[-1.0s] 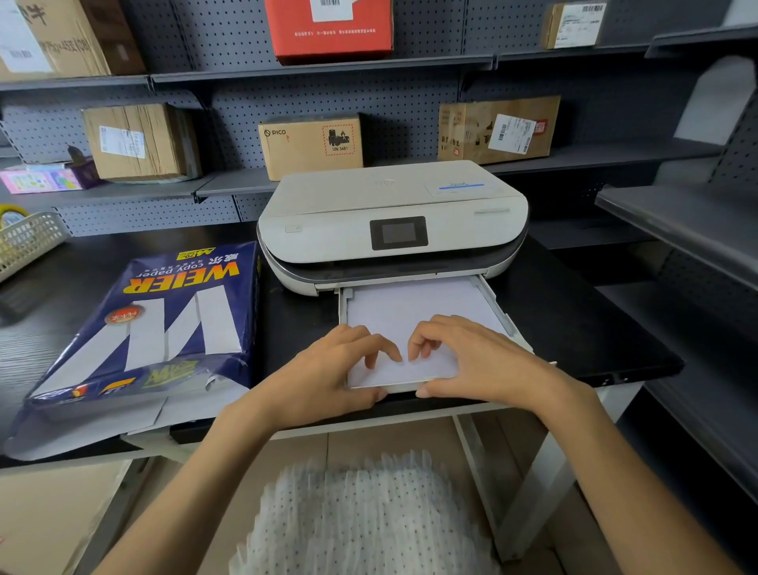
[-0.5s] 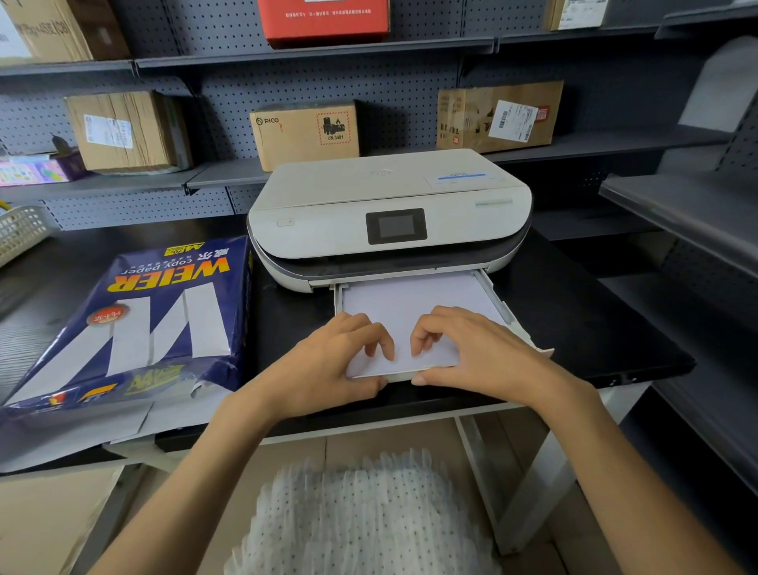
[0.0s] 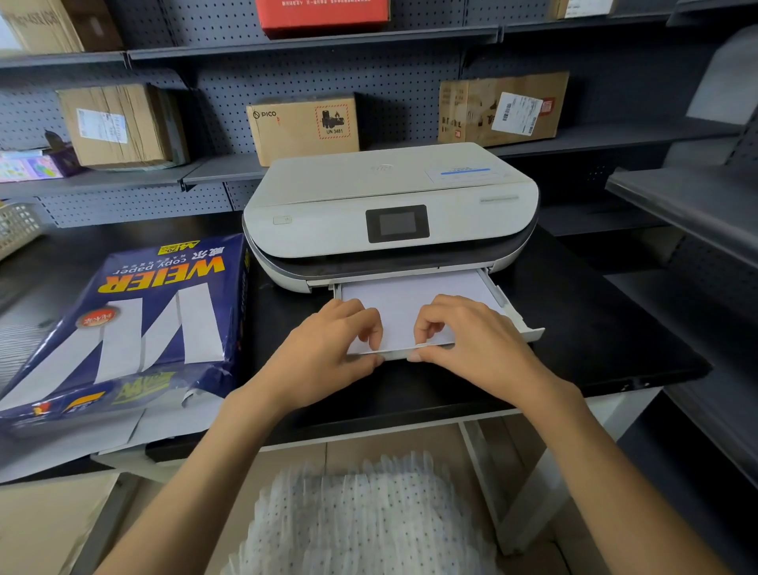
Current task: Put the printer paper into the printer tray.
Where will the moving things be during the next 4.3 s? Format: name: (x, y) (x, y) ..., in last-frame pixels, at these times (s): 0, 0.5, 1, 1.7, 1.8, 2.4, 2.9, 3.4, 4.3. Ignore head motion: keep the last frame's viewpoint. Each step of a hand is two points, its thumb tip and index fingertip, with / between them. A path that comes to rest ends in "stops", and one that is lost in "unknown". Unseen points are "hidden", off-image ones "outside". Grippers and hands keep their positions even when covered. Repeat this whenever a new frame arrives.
white printer paper tray: (424, 322) (412, 307) (402, 296) (396, 288) (395, 286) (392, 282) stops
white printer paper: (410, 306) (401, 295) (393, 287) (388, 283) (388, 280) hidden hidden hidden hidden
left hand: (382, 355)/(376, 343) (374, 325)/(367, 312) (369, 308)/(363, 298) (362, 293)/(355, 282) (361, 290)/(354, 279) (347, 286)/(363, 264) (340, 289)/(366, 261) (340, 290)/(366, 261) (360, 276)/(364, 266)
right hand: (408, 353)/(421, 344) (401, 323)/(414, 316) (398, 306)/(410, 301) (394, 290)/(404, 274) (394, 288)/(403, 262) (396, 282)/(404, 260) (399, 279)/(406, 259) stops

